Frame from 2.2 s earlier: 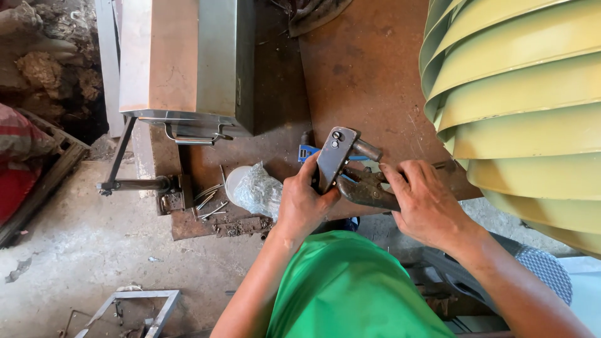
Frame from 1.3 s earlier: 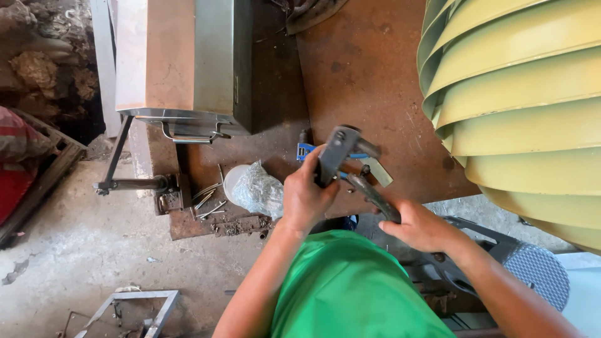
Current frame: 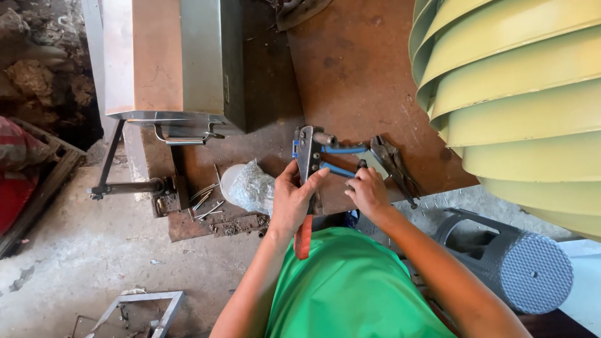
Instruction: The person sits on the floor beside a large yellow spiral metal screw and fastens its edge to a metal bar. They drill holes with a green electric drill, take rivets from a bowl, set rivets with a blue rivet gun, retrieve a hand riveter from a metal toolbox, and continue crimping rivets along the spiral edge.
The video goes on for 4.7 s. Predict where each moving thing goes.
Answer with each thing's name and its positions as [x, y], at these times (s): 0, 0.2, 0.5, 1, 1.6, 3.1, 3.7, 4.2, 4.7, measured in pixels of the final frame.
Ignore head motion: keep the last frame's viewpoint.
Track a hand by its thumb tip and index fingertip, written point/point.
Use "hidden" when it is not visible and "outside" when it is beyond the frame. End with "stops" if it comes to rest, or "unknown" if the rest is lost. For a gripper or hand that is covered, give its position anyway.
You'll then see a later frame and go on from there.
black hand riveter with orange handles: [307, 174] [308, 175] [307, 172] [318, 162] [317, 163] [334, 151] [332, 153] [329, 152] [302, 178]
dark metal locking pliers: [394, 169] [394, 169] [394, 169] [394, 169] hidden hidden hidden hidden [378, 184]
small metal riveter nozzle: [362, 164] [363, 162] [361, 165] [363, 150] [374, 151] hidden hidden hidden hidden
left hand: [323, 172]/[318, 166] [324, 174]/[319, 168] [328, 175]/[320, 169] [337, 174]/[320, 157] [336, 179]/[316, 160] [351, 167]/[329, 137] [350, 170]/[326, 143] [345, 169]/[322, 146] [317, 165]/[314, 161]
right hand: [349, 191]/[349, 184] [348, 187]/[349, 183] [358, 170]/[360, 164] [364, 158]/[370, 149] [367, 162]/[372, 154] [393, 144]/[380, 165] [386, 143]/[379, 154] [391, 133]/[380, 151] [377, 193]/[389, 184]

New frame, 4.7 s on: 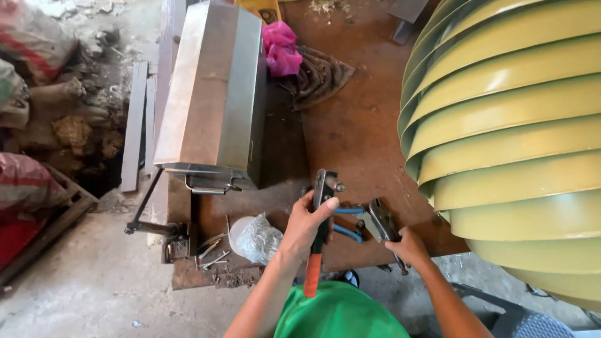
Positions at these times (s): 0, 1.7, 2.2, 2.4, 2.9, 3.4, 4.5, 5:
black hand riveter with orange handles: [320, 214] [563, 267] outside outside outside outside outside outside
dark metal locking pliers: [388, 232] outside [589, 262] outside outside outside outside outside
left hand: [335, 202]/[331, 200] [585, 301]/[550, 269] unknown
right hand: [387, 242]/[399, 234] outside [583, 264]/[585, 273] outside outside outside outside outside

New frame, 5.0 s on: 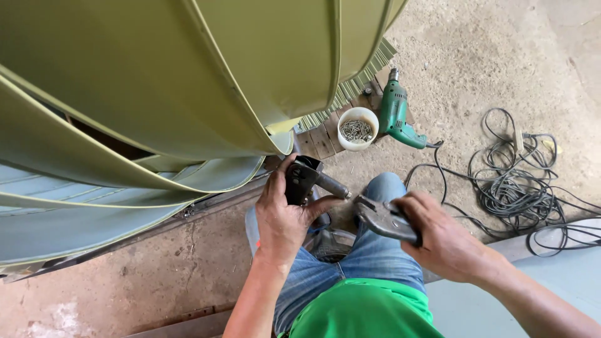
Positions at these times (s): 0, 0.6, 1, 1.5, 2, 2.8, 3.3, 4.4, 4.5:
dark metal locking pliers: [393, 222] [390, 212] [395, 230] [403, 220] [396, 219] [397, 223] [396, 220] [419, 219] [418, 218]
right hand: [401, 250]/[388, 216] [408, 228]/[403, 186] [399, 255]/[388, 230] [409, 241]/[404, 202] [409, 239]/[410, 193] [404, 244]/[397, 208] [411, 240]/[408, 202] [400, 255]/[381, 230] [403, 248]/[386, 219]

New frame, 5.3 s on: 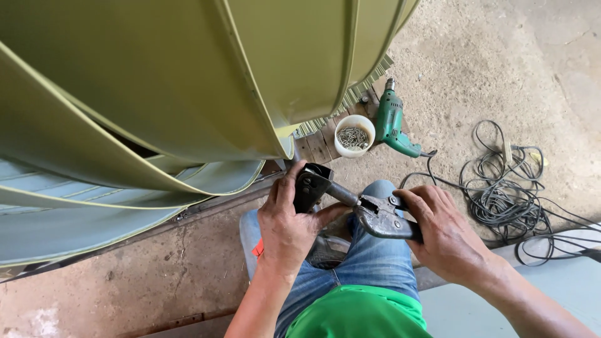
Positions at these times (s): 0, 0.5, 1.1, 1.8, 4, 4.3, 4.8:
black hand riveter with orange handles: [309, 190] [306, 198] [302, 197] [310, 201] outside [209, 250] [343, 194]
dark metal locking pliers: [394, 220] [394, 255] [388, 233] [390, 236] [278, 232] hidden hidden
left hand: [345, 205]/[300, 160] [350, 226]/[301, 166] [348, 219]/[297, 169] [347, 217]/[304, 171] outside [204, 240]/[215, 209] [365, 200]/[355, 204]
right hand: [406, 238]/[395, 191] [391, 286]/[371, 268] [390, 253]/[383, 212] [396, 248]/[389, 213] [306, 235]/[298, 239] [243, 287]/[240, 263] [374, 215]/[366, 211]

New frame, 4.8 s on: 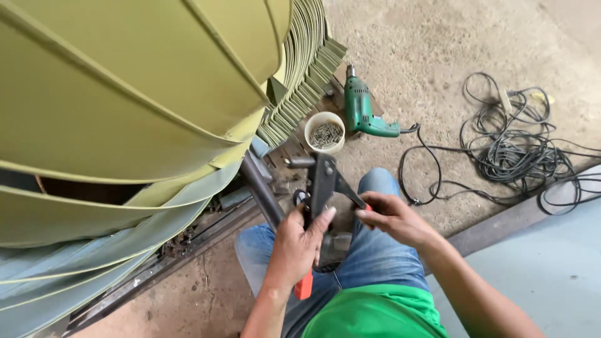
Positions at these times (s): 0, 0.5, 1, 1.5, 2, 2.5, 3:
black hand riveter with orange handles: [317, 208] [272, 211] [269, 214] [269, 210] [285, 206] [318, 204] [320, 206]
small silver rivet: hidden hidden hidden hidden [302, 115] [324, 180] [323, 186]
left hand: [330, 212]/[329, 216] [289, 217]/[276, 217] [283, 225]/[269, 215] [283, 219]/[268, 214] [298, 217]/[289, 211] [324, 225]/[303, 208] [325, 229]/[303, 210]
right hand: [358, 215]/[353, 212] [308, 136]/[306, 133] [299, 143]/[298, 145] [298, 135]/[299, 136] [306, 116]/[302, 117] [338, 183]/[331, 176] [334, 187]/[329, 178]

